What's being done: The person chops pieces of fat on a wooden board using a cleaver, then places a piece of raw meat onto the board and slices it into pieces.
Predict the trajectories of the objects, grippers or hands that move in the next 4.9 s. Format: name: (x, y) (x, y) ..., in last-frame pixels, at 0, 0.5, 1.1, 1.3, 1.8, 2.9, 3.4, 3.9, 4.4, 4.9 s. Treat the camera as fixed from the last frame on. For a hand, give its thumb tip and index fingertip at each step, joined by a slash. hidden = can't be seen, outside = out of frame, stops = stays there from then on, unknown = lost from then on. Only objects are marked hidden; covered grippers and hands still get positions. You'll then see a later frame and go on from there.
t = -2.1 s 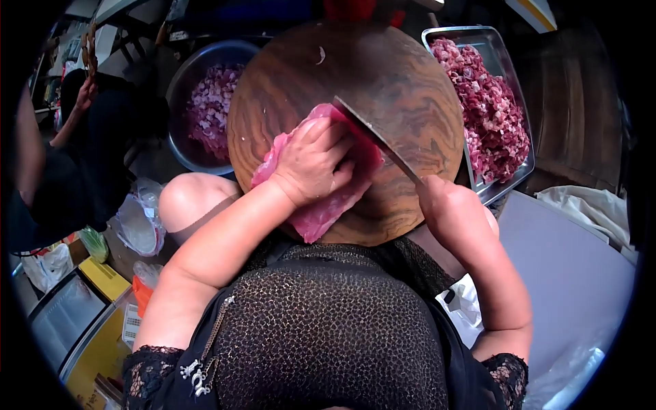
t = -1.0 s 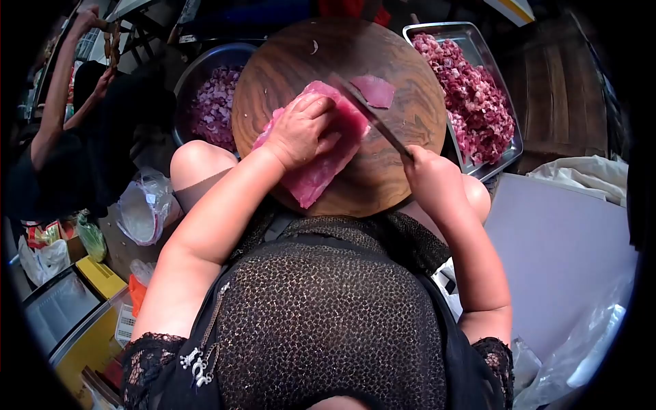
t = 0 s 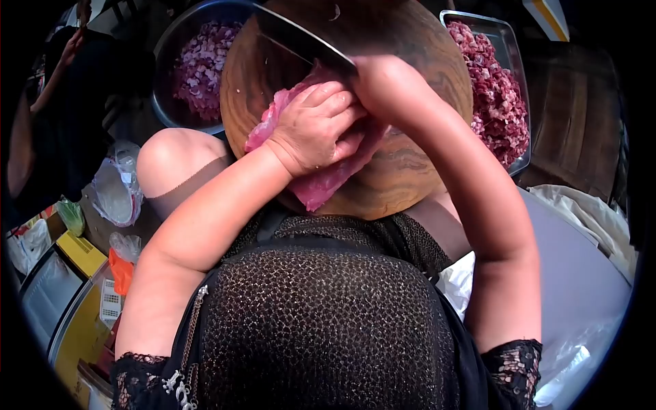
steel cleaver: (302, 43) (400, 101) (345, 69) (410, 101) (364, 112) (396, 106) (331, 66) (396, 108) (374, 130) (353, 127)
pile of raw pork slices: (409, 83) (409, 83) (409, 83) (415, 82) (415, 98) (415, 98) (415, 98) (406, 87) (395, 51) (395, 51)
left hand: (354, 133)/(362, 110) (356, 158)/(361, 116) (355, 154)/(361, 114) (356, 155)/(360, 115) (357, 159)/(367, 117) (347, 165)/(352, 125) (346, 166)/(356, 124) (347, 167)/(359, 129) (347, 167)/(356, 129) (353, 168)/(358, 126)
right hand: (358, 80)/(354, 78) (435, 163)/(441, 160) (395, 121)/(398, 124) (434, 157)/(438, 153) (424, 181)/(427, 179) (431, 167)/(438, 162) (386, 120)/(383, 121) (435, 152)/(443, 152) (422, 192)/(427, 186) (419, 195)/(421, 195)

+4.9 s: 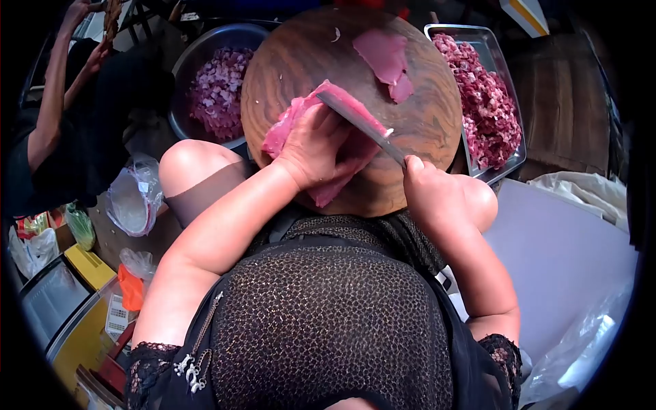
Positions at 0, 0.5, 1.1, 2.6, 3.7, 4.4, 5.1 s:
steel cleaver: (355, 122) (299, 72) (397, 128) (354, 121) (388, 133) (359, 109) (354, 131)
left hand: (357, 162)/(359, 123) (354, 157)/(356, 123) (352, 163)/(357, 127) (350, 164)/(356, 130) (342, 169)/(347, 135) stops
right hand: (416, 176)/(418, 176) (351, 106)/(353, 103) (433, 173)/(441, 176) (404, 170)/(415, 171) (422, 183)/(432, 183) (405, 146)/(407, 145) (413, 179)/(419, 180)

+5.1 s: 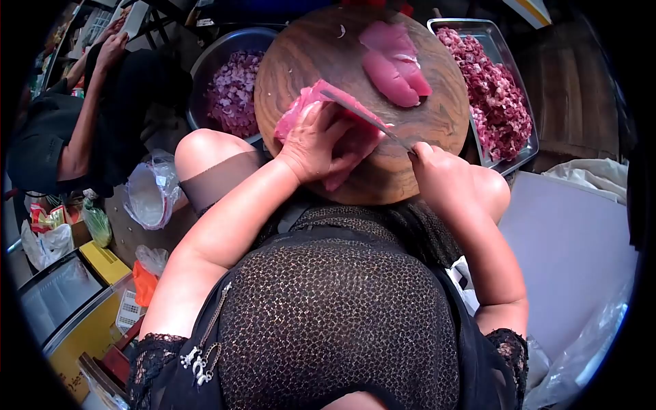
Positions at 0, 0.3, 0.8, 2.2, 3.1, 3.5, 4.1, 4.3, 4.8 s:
steel cleaver: (359, 114) (352, 114) (292, 77) (388, 101) (311, 95) (354, 38) (351, 114) (306, 84) (379, 126)
right hand: (419, 158)/(424, 160) (417, 161)/(418, 159) (346, 102)/(345, 98) (424, 143)/(433, 143) (369, 125)/(372, 124) (363, 65)/(376, 69) (397, 151)/(400, 148) (354, 102)/(355, 107) (416, 171)/(425, 171)

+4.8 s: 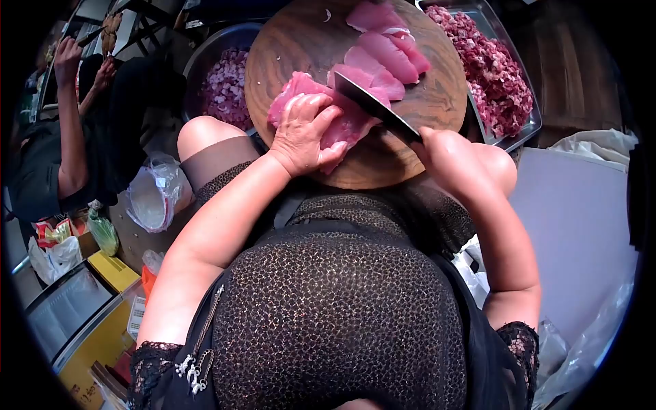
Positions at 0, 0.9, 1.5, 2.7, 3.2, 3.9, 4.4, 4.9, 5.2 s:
steel cleaver: (371, 104) (363, 62) (343, 114) (330, 27) (364, 111) (344, 62) (347, 58) (340, 114) (335, 113)
pile of raw pork slices: (386, 51) (389, 40) (376, 41) (376, 41) (376, 41) (376, 41) (388, 35) (379, 45) (379, 45)
right hand: (415, 146)/(424, 146) (407, 90)/(417, 87) (402, 154)/(404, 146) (353, 53)/(368, 51) (415, 151)/(427, 154) (395, 102)/(404, 97) (385, 89)/(395, 85) (398, 157)/(405, 151) (396, 153)/(404, 154)

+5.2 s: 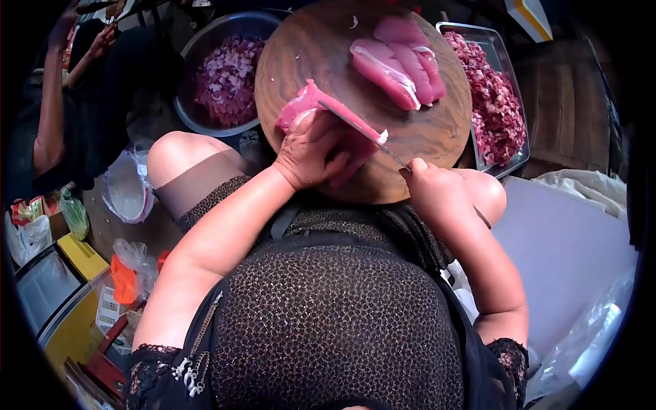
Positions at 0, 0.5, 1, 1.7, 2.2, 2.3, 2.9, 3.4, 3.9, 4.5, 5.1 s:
steel cleaver: (356, 127) (278, 72) (379, 108) (322, 87) (386, 144) (389, 147) (389, 103) (403, 72) (380, 141) (361, 129) (297, 63)
large block of raw pork: (329, 131) (322, 127) (328, 131) (332, 137) (330, 136) (331, 137) (307, 91) (354, 120) (355, 139) (348, 128) (336, 129)
left hand: (343, 155)/(349, 127) (345, 153)/(350, 127) (348, 172)/(348, 133) (347, 172)/(348, 134) (333, 174)/(347, 138) (333, 170)/(348, 138) (300, 112)/(288, 80) (352, 163)/(376, 130) (369, 163)/(376, 143) (368, 158)/(377, 138) (358, 161)/(364, 137)
right hand: (410, 177)/(418, 178) (332, 102)/(338, 104) (415, 156)/(429, 158) (363, 120)/(375, 119) (423, 186)/(428, 190) (423, 193)/(428, 195) (422, 141)/(430, 139) (422, 121)/(425, 123) (416, 196)/(420, 190) (414, 181)/(416, 182) (342, 101)/(352, 97)

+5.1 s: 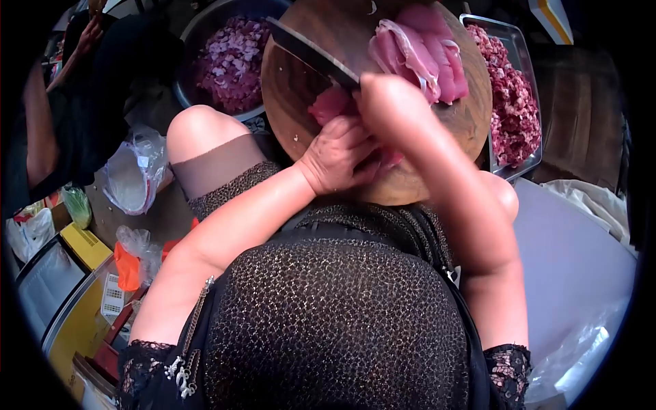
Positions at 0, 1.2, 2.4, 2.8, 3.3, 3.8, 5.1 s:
steel cleaver: (310, 53) (370, 106) (391, 152) (386, 146) (347, 107) (365, 52) (384, 128)
large block of raw pork: (352, 129) (358, 134) (361, 138) (359, 134) (348, 125) (354, 139) (358, 136)
left hand: (373, 164)/(381, 140) (372, 180)/(384, 144) (369, 177)/(381, 145) (373, 174)/(384, 146) (372, 169)/(377, 139) (370, 179)/(379, 148) (368, 174)/(378, 144)
right hand: (360, 98)/(370, 94) (409, 154)/(414, 155) (433, 203)/(443, 208) (421, 197)/(432, 199) (392, 152)/(406, 153) (386, 83)/(399, 83) (423, 175)/(425, 174)

